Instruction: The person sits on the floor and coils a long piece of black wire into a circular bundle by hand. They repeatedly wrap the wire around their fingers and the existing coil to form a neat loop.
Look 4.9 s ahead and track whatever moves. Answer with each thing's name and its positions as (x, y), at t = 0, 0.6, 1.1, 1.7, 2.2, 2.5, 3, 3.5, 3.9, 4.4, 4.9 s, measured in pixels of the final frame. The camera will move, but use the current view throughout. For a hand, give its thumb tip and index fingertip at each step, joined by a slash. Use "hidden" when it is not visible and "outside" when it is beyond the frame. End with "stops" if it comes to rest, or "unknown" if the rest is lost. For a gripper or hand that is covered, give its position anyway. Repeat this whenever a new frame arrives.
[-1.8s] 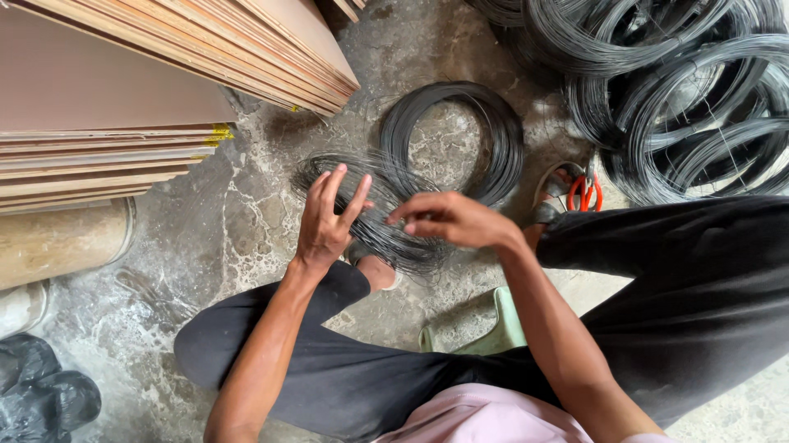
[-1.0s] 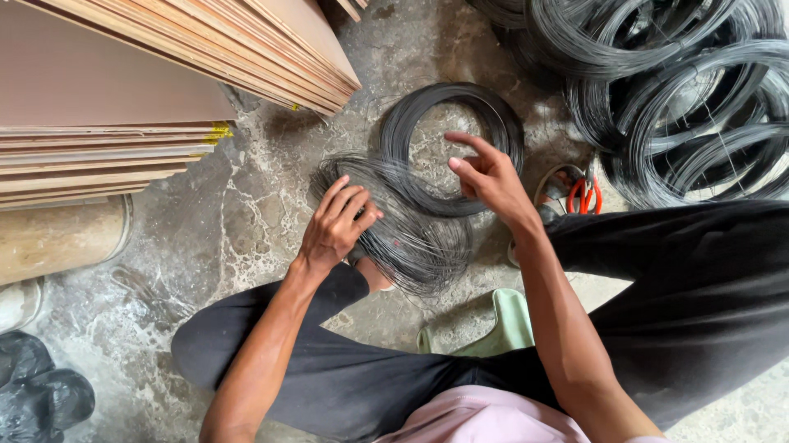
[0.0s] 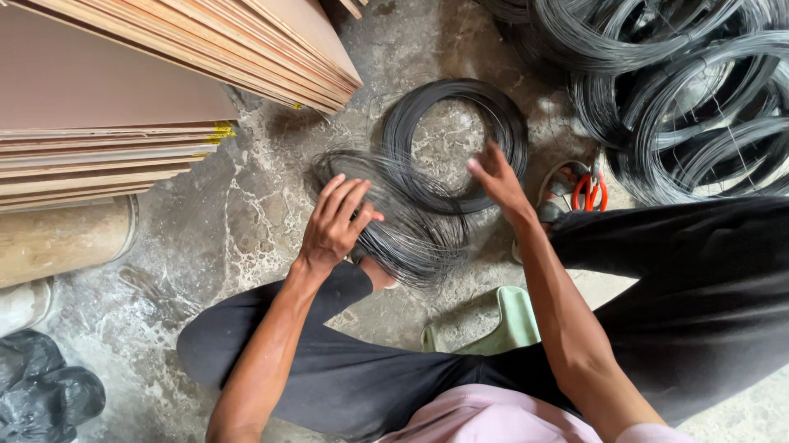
loose bundle of black wire loops: (392, 219) (387, 231) (381, 221) (388, 229) (390, 228) (396, 222) (371, 220) (383, 232) (378, 227) (398, 227) (383, 215)
left hand: (386, 210)/(368, 202) (373, 215)/(384, 204) (377, 211)/(378, 209) (377, 215)/(393, 203) (374, 216)/(397, 195) (376, 206)/(389, 200) (360, 211)/(372, 203) (370, 212)/(378, 190) (376, 210)/(376, 203) (369, 190)/(401, 170) (380, 210)/(385, 206)
right hand: (468, 163)/(490, 143) (422, 245)/(406, 238) (434, 197)/(428, 194) (415, 210)/(407, 220) (390, 262)/(393, 224) (388, 263)/(389, 242) (461, 133)/(456, 135) (408, 237)/(399, 228) (452, 157)/(516, 110) (434, 206)/(421, 200) (453, 150)/(498, 103)

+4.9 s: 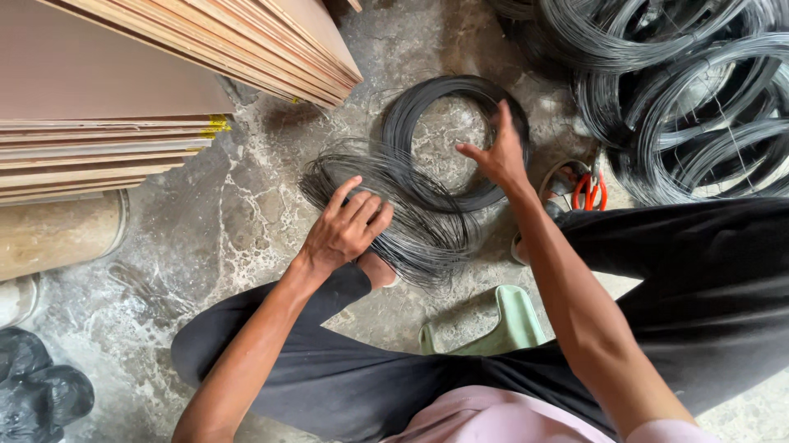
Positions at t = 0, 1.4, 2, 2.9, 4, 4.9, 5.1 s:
loose bundle of black wire loops: (387, 214) (401, 224) (396, 206) (399, 213) (372, 223) (391, 226) (388, 220)
left hand: (384, 208)/(389, 205) (403, 215)/(390, 207) (404, 208)/(391, 199) (404, 204)/(407, 191) (367, 210)/(374, 190) (390, 218)/(367, 214) (390, 209)/(367, 207)
right hand: (456, 148)/(503, 100) (458, 159)/(476, 144) (495, 131)/(511, 126) (446, 170)/(443, 165) (452, 172)/(441, 167) (459, 153)/(450, 146) (427, 197)/(413, 190)

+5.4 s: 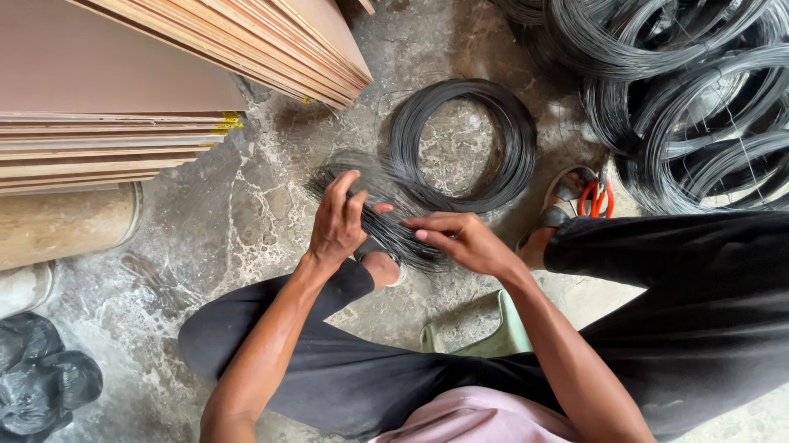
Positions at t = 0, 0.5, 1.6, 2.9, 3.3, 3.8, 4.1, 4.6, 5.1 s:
loose bundle of black wire loops: (380, 214) (400, 222) (397, 223) (396, 221) (392, 213) (384, 209) (389, 212) (380, 212) (378, 208)
left hand: (384, 202)/(366, 192) (399, 213)/(382, 201) (399, 218)/(379, 213) (387, 207)/(382, 200) (375, 198)/(368, 179) (381, 197)/(367, 192) (387, 206)/(368, 203) (372, 194)/(363, 181) (377, 203)/(369, 196)
right hand: (417, 235)/(401, 222) (482, 152)/(536, 117) (475, 166)/(524, 113) (469, 166)/(496, 137) (438, 210)/(426, 207) (456, 191)/(448, 188) (453, 164)/(488, 124) (438, 230)/(426, 230) (452, 155)/(511, 102)

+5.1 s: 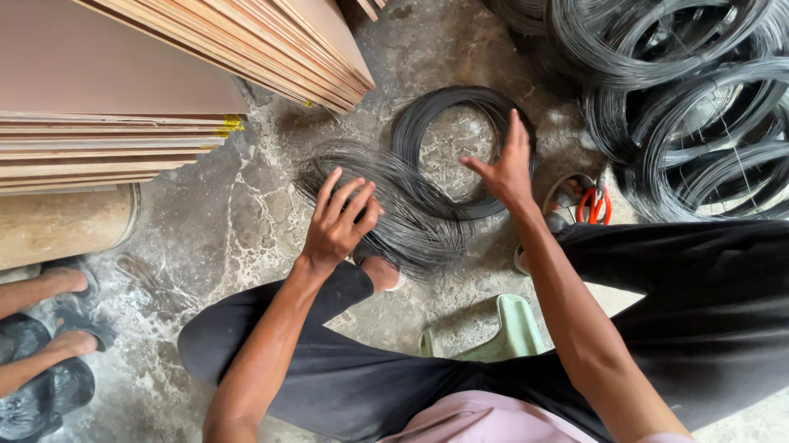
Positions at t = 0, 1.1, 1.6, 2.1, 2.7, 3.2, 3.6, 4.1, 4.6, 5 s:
loose bundle of black wire loops: (383, 210) (384, 227) (398, 220) (398, 223) (396, 222) (402, 223) (395, 222) (397, 220) (400, 222) (386, 219)
left hand: (382, 206)/(375, 199) (395, 208)/(388, 196) (404, 216)/(387, 208) (402, 210)/(388, 197) (400, 208)/(380, 206) (400, 209)/(384, 206) (392, 204)/(387, 186) (401, 213)/(387, 209) (402, 205)/(381, 201) (401, 215)/(391, 206)
right hand: (456, 160)/(514, 108) (432, 258)/(428, 266) (484, 159)/(526, 117) (454, 167)/(445, 165) (458, 191)/(466, 178) (445, 169)/(433, 161) (429, 243)/(418, 240) (462, 162)/(502, 116) (443, 209)/(432, 203) (433, 259)/(425, 255)

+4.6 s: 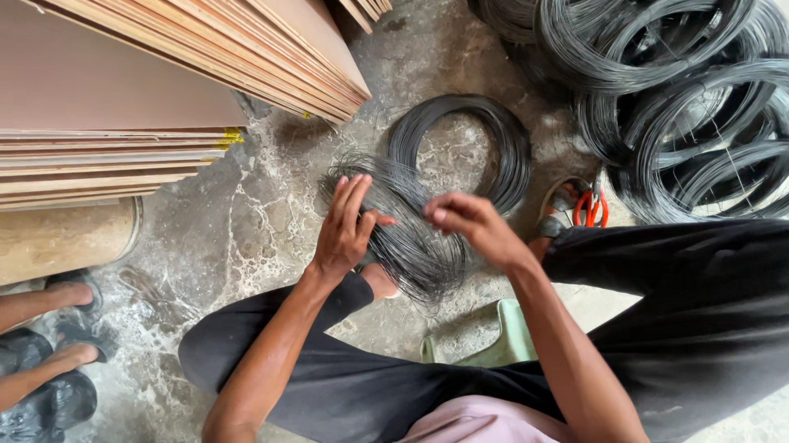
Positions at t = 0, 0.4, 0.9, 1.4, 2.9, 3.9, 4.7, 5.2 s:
loose bundle of black wire loops: (394, 229) (381, 226) (405, 235) (391, 231) (394, 244) (402, 243) (405, 245) (396, 245)
left hand: (396, 212)/(375, 209) (395, 221)/(384, 213) (397, 224)/(390, 212) (393, 219)/(392, 201) (398, 228)/(392, 220) (399, 229)/(393, 224) (401, 239)/(396, 222) (402, 229)/(390, 216)
right hand: (435, 215)/(425, 209) (427, 265)/(419, 261) (426, 153)/(432, 137) (430, 244)/(423, 240) (407, 239)/(405, 238) (413, 263)/(406, 252) (458, 154)/(446, 149) (421, 259)/(408, 254)

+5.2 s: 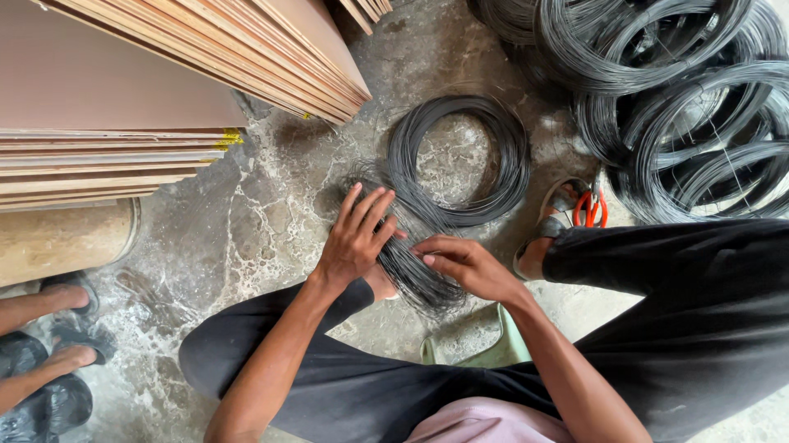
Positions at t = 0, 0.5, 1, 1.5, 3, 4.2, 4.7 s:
loose bundle of black wire loops: (399, 244) (392, 235) (375, 236) (362, 222) (383, 236) (399, 239) (383, 231)
left hand: (405, 228)/(393, 215) (398, 236)/(376, 228) (379, 239)/(357, 230) (366, 240)/(342, 230) (376, 214)/(398, 209) (398, 234)/(392, 231) (384, 233)/(374, 231)
right hand: (425, 257)/(411, 253) (438, 232)/(447, 218) (469, 185)/(479, 163) (483, 180)/(512, 207) (408, 248)/(404, 239) (453, 183)/(493, 156) (533, 142)/(525, 146)

